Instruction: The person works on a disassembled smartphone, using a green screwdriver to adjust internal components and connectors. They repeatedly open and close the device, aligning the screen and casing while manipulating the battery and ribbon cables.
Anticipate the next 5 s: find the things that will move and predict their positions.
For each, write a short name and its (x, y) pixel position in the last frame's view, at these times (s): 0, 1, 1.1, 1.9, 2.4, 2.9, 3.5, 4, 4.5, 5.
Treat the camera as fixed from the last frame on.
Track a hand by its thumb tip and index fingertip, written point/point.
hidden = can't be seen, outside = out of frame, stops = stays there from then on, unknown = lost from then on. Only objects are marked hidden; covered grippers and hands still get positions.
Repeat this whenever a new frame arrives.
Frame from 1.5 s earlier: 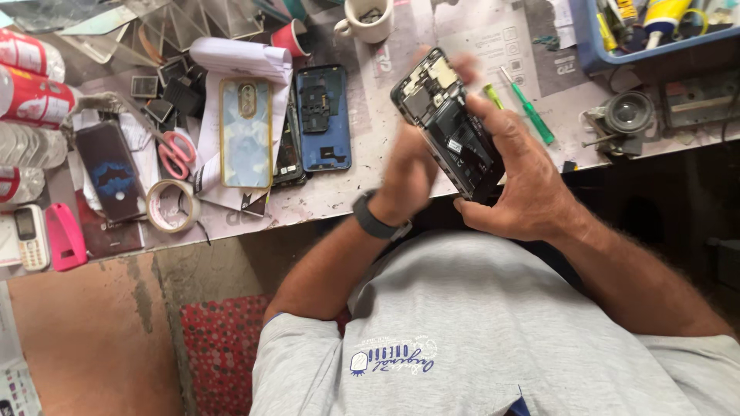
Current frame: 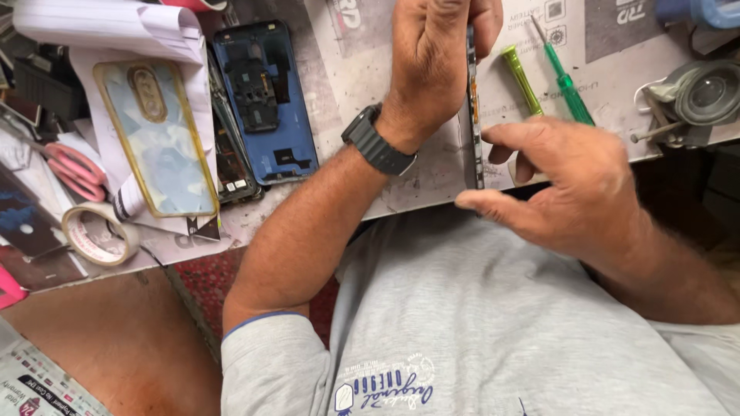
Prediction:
disassembled black smartphone: (474, 106) (493, 127) (492, 128) (489, 128) (480, 126) (483, 117) (487, 120) stops
lime-green precision screwdriver: (527, 90) (527, 90) (527, 90) (527, 90) (527, 90) (527, 94) (598, 102) (607, 94) (600, 91) (598, 90)
left hand: outside/(480, 43) outside/(511, 56) outside/(508, 56) outside/(500, 55) outside/(497, 39) outside/(495, 42) outside/(503, 38) stops
right hand: (461, 202)/(488, 132) (510, 92)/(512, 107) (508, 86)/(511, 102) (503, 89)/(508, 97) (538, 106)/(548, 88) (533, 108)/(544, 60) (623, 114)/(621, 84) (602, 121)/(626, 78) (595, 119)/(619, 78) (589, 117)/(615, 81)

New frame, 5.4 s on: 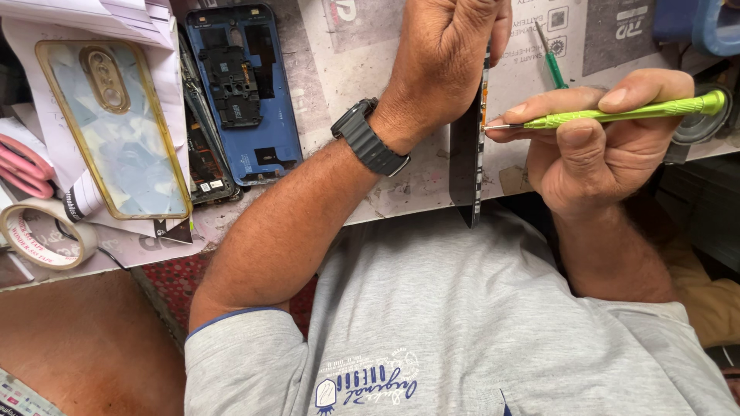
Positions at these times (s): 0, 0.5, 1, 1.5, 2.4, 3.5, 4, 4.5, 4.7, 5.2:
lime-green precision screwdriver: (608, 114) (606, 112) (613, 110) (603, 92) (600, 93) (599, 87) (597, 86) (598, 85) (597, 85) (603, 89)
left hand: outside/(502, 42) outside/(502, 38) outside/(503, 40) outside/(499, 37) outside/(500, 42) outside/(495, 59) stops
right hand: (582, 129)/(608, 93) (579, 127)/(605, 93) (592, 124)/(615, 90) (580, 103)/(609, 76) (576, 104)/(607, 73) (581, 96)/(607, 68) (580, 91)/(608, 66) (579, 88)/(605, 64) (578, 88)/(606, 66) (587, 95)/(613, 66)

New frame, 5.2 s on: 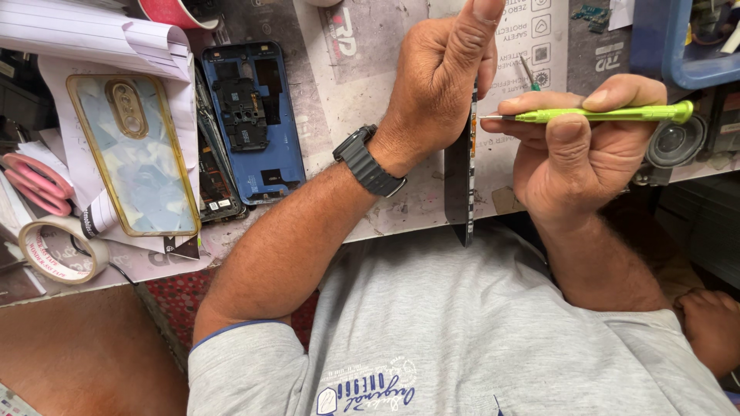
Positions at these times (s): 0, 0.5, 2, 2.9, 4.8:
disassembled black smartphone: (468, 151) (468, 154) (471, 154) (487, 139) (500, 131)
lime-green precision screwdriver: (590, 114) (596, 127) (597, 137) (623, 130) (640, 122)
left hand: (475, 13)/(486, 85) (477, 14)/(490, 67) (481, 20)/(503, 68) (515, 6)/(512, 66) (535, 6)/(532, 39)
right hand: (575, 120)/(598, 94) (584, 140)/(592, 107) (573, 146)/(594, 116) (597, 135)/(624, 107) (612, 124)/(642, 100)

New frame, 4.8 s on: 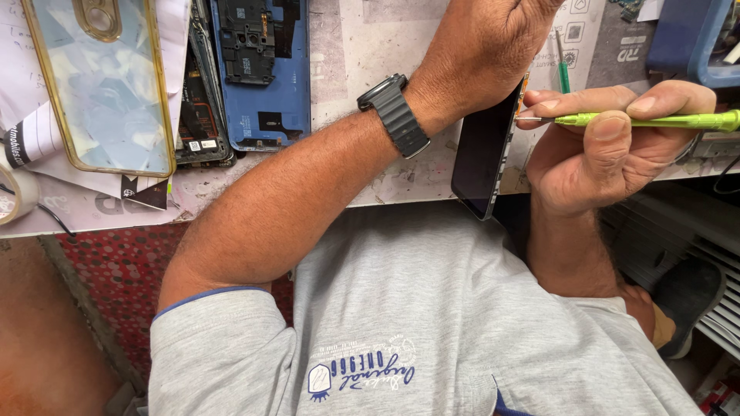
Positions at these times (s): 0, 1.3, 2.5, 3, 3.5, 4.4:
disassembled black smartphone: (494, 118) hidden hidden (485, 47) (454, 66) (440, 52)
lime-green precision screwdriver: (638, 120) (584, 109) hidden (454, 77) stops
right hand: (610, 120)/(640, 100) (581, 96)/(567, 104) (559, 102)/(547, 77) (471, 113)/(499, 90) (454, 143)/(521, 22) (403, 108)/(451, 0)

